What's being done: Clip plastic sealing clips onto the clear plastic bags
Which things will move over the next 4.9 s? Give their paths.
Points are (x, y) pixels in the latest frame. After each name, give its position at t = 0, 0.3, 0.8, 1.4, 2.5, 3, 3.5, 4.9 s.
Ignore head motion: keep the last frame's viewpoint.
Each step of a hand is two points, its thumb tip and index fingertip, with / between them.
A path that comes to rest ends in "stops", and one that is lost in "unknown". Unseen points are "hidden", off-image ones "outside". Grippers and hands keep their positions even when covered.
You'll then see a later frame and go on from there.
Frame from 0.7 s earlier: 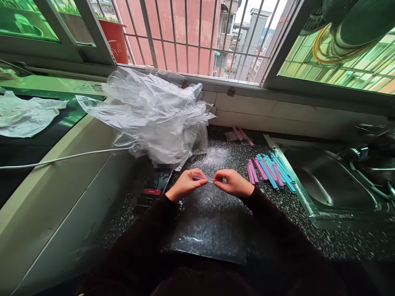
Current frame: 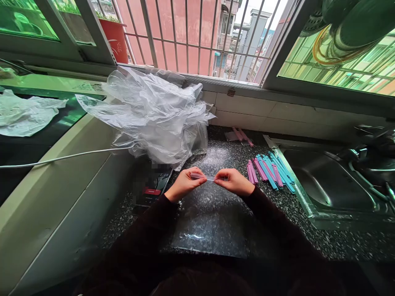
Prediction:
clear plastic zip bag: (209, 215) (209, 215) (208, 213) (211, 214) (209, 211) (209, 211) (209, 212) (215, 169)
left hand: (209, 180)/(204, 181) (209, 180)/(205, 180) (207, 177)/(203, 179) (213, 177)/(212, 180) (209, 176)/(208, 179) (210, 177)/(210, 180) (211, 178)/(210, 178) (197, 157)/(195, 158)
right hand: (215, 181)/(215, 184) (215, 181)/(216, 185) (220, 179)/(221, 181) (222, 178)/(222, 180) (225, 176)/(226, 178) (224, 176)/(225, 178) (227, 174)/(228, 176) (237, 184)/(237, 185)

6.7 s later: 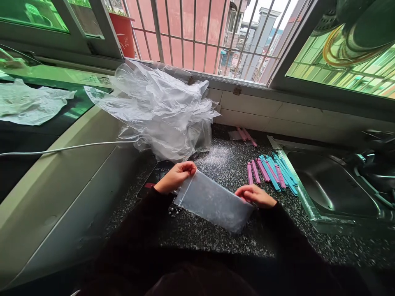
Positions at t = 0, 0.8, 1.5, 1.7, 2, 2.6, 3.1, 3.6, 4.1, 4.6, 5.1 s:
clear plastic zip bag: (214, 201) (213, 216) (218, 203) (212, 197) (213, 200) (210, 212) (217, 208) (204, 197) (203, 198) (206, 203) (203, 206)
left hand: (192, 173)/(190, 175) (199, 183)/(198, 185) (204, 175)/(201, 178) (199, 168)/(196, 172) (200, 170)/(198, 175) (207, 176)/(202, 178) (219, 196)/(212, 205) (202, 169)/(202, 174) (200, 169)/(202, 171) (203, 173)/(205, 174) (203, 174)/(204, 175)
right hand: (244, 191)/(237, 199) (227, 212)/(228, 213) (225, 197)/(233, 203) (229, 213)/(236, 215) (234, 224)/(238, 222) (227, 181)/(229, 187) (237, 173)/(238, 180) (213, 202)/(220, 205) (211, 212)/(216, 214) (272, 175)/(271, 177) (273, 185)/(279, 183)

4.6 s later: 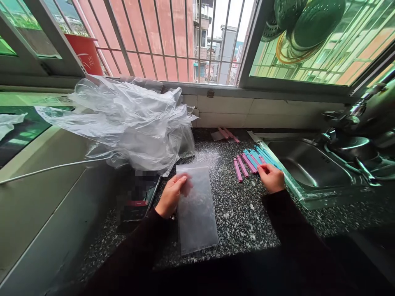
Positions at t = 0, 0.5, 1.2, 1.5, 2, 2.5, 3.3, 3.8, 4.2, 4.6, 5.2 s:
clear plastic zip bag: (196, 208) (194, 212) (194, 211) (195, 212) (191, 209) (193, 218) (190, 217) (190, 221) (191, 223) (191, 225) (191, 215)
blue sealing clip: hidden (257, 167) (230, 166) (199, 174) (190, 178) (195, 184) (198, 182) (198, 182) (198, 181) (199, 182) (209, 178)
left hand: (189, 177)/(192, 178) (188, 178)/(191, 180) (191, 179)/(191, 183) (189, 179)/(192, 181) (185, 175)/(181, 180) (195, 181)/(193, 185) (185, 172)/(188, 186) (185, 172)/(190, 186) (184, 173)/(190, 182) (184, 172)/(186, 183) (179, 169)/(184, 180)
right hand: (257, 166)/(257, 169) (261, 176)/(266, 173) (240, 174)/(242, 174) (215, 182)/(217, 182) (212, 190)/(214, 183) (211, 193)/(213, 190) (215, 187)/(213, 186) (217, 185)/(213, 185) (217, 185)/(213, 183) (217, 185)/(213, 183) (223, 180)/(221, 176)

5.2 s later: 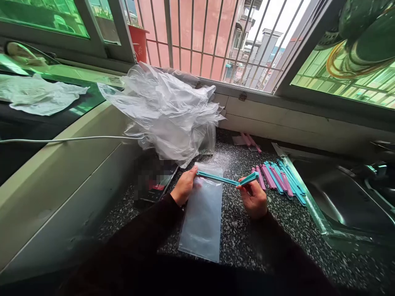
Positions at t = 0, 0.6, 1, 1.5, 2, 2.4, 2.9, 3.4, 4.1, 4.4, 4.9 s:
clear plastic zip bag: (202, 212) (204, 211) (205, 211) (203, 210) (203, 210) (202, 209) (211, 199) (208, 214) stops
blue sealing clip: (227, 180) (241, 181) (243, 180) (241, 184) (241, 186) (240, 187) (251, 178) (240, 186) (236, 185) (235, 183) (230, 182)
left hand: (200, 164)/(202, 175) (201, 165)/(202, 175) (201, 166)/(202, 175) (201, 166)/(202, 177) (204, 168)/(204, 179) (204, 167)/(202, 179) (205, 171)/(208, 173) (215, 181)/(216, 186) (212, 179)/(212, 181) stops
right hand: (241, 186)/(239, 182) (240, 185)/(240, 180) (244, 184)/(242, 179) (238, 186)/(237, 183) (237, 188)/(238, 185) (237, 190)/(239, 188) (249, 179)/(251, 179) (238, 188)/(240, 187) (236, 188)/(236, 185) (240, 187)/(239, 180) (239, 188)/(240, 176)

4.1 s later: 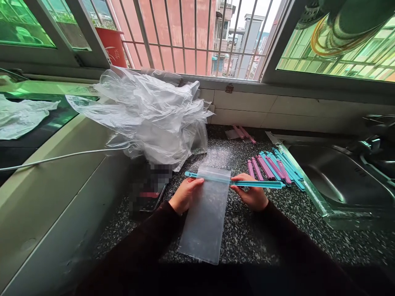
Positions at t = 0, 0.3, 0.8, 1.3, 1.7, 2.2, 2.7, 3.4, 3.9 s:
clear plastic zip bag: (206, 215) (205, 213) (206, 212) (205, 214) (205, 215) (206, 216) (200, 214) (199, 224) (202, 222)
blue sealing clip: (231, 182) (230, 180) (224, 179) (215, 178) (207, 177) (208, 177) (207, 176) (213, 183) (213, 181)
left hand: (206, 179)/(207, 181) (206, 179)/(205, 180) (206, 179)/(207, 180) (206, 180)/(208, 181) (207, 181)/(207, 185) (208, 184)/(205, 188) (197, 172)/(193, 181) (204, 177)/(202, 182) (204, 176)/(199, 185)
right hand: (232, 185)/(231, 181) (235, 183)/(234, 176) (235, 184)/(233, 173) (235, 185)/(231, 177) (233, 185)/(222, 178) (235, 185)/(221, 177) (235, 182)/(234, 170) (225, 191)/(229, 194) (227, 189)/(228, 191)

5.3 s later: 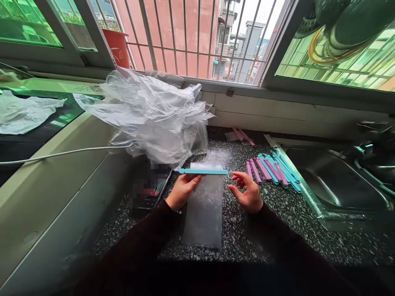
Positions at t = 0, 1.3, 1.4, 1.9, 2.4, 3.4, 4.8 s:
clear plastic zip bag: (204, 206) (236, 134) stops
blue sealing clip: (202, 172) (253, 137) (251, 136) hidden hidden (258, 137) (258, 137)
crinkled clear plastic bag: hidden hidden hidden hidden (176, 139) (223, 205) (221, 209)
left hand: (204, 176)/(203, 177) (232, 147)/(229, 141) (232, 146)/(228, 140) (228, 151)/(228, 150) (172, 139)/(172, 133) (193, 226)/(201, 222) (182, 231)/(193, 227)
right hand: (228, 185)/(230, 174) (253, 140)/(256, 142) (252, 140)/(255, 142) (234, 120)/(234, 121) (177, 112)/(177, 115) (266, 244)/(261, 247) (237, 165)/(234, 166)

